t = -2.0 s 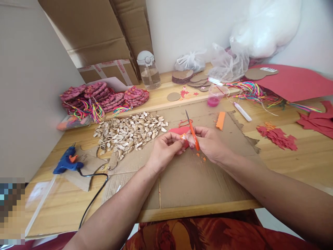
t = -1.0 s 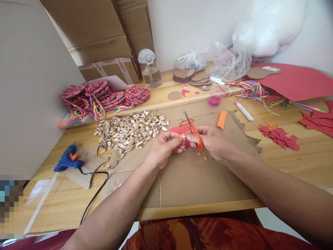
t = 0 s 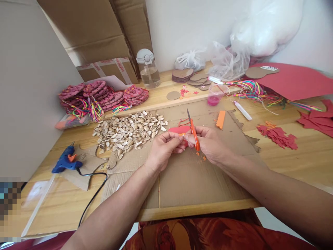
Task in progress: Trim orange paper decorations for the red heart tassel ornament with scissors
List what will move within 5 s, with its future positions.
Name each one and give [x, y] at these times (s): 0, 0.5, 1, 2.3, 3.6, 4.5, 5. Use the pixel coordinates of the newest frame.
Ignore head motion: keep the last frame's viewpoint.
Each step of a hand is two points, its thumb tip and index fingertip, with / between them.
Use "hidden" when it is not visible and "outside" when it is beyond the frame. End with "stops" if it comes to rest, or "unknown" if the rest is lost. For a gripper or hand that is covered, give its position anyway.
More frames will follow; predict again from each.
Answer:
orange-handled scissors: [194, 131] [194, 130] [194, 130] [195, 130] [194, 130] [201, 146] [204, 151]
small orange and white paper piece: [183, 135] [182, 137] [182, 135] [182, 134] [181, 135] [174, 135] [177, 138]
left hand: [183, 136]/[182, 140] [183, 139]/[180, 141] [184, 137]/[182, 140] [183, 136]/[181, 139] [183, 137]/[181, 140] [176, 136]/[173, 138] [179, 139]/[177, 140]
right hand: [184, 138]/[187, 140] [185, 137]/[186, 140] [183, 137]/[188, 139] [183, 135]/[186, 138] [182, 136]/[185, 140] [195, 154]/[206, 156] [199, 158]/[208, 160]

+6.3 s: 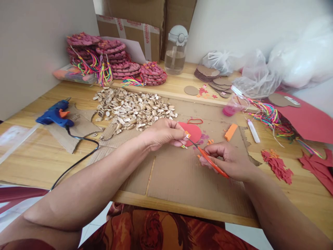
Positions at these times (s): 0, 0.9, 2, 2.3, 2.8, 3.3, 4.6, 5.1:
orange-handled scissors: [207, 157] [206, 159] [205, 159] [206, 157] [211, 137] [206, 139] hidden [206, 153]
small orange and white paper piece: [187, 135] [187, 137] [186, 137] [185, 133] [191, 132] [197, 139] [190, 129] [189, 127]
left hand: [190, 136]/[186, 137] [187, 139]/[186, 140] [187, 140]/[185, 140] [187, 134]/[183, 135] [193, 133]/[188, 135] [199, 141]/[193, 143] [194, 129]/[187, 132] [192, 129]/[187, 131]
right hand: [200, 162]/[206, 167] [200, 163]/[208, 168] [201, 161]/[215, 167] [200, 160]/[208, 165] [202, 146]/[202, 147] [196, 145]/[196, 146] unknown

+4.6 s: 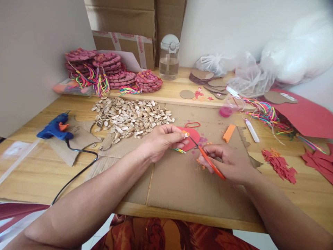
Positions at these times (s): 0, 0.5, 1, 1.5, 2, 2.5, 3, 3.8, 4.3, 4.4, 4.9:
left hand: [189, 135]/[184, 137] [188, 134]/[183, 136] [186, 135]/[183, 137] [186, 138]/[183, 139] [185, 140]/[184, 141] [186, 137]/[183, 138] [185, 135]/[183, 137] [185, 134]/[183, 136] [186, 136]/[182, 137] stops

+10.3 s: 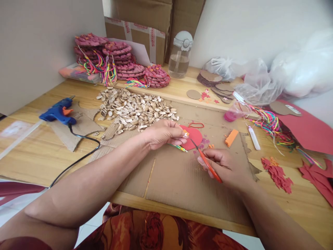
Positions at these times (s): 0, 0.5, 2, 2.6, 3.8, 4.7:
orange-handled scissors: [205, 160] [209, 148] [209, 144] [215, 152] [211, 167] [210, 168]
small orange and white paper piece: [186, 134] [192, 150] [199, 145] [193, 141] [188, 146] [187, 147]
left hand: [188, 135]/[184, 135] [192, 152]/[190, 151] [203, 147]/[197, 147] [196, 143]/[192, 143] [190, 149]/[189, 148] [190, 149]/[188, 149]
right hand: [198, 160]/[208, 168] [200, 152]/[199, 156] [200, 146]/[202, 150] [207, 153]/[210, 163] [202, 169]/[211, 176] [202, 171]/[211, 177]

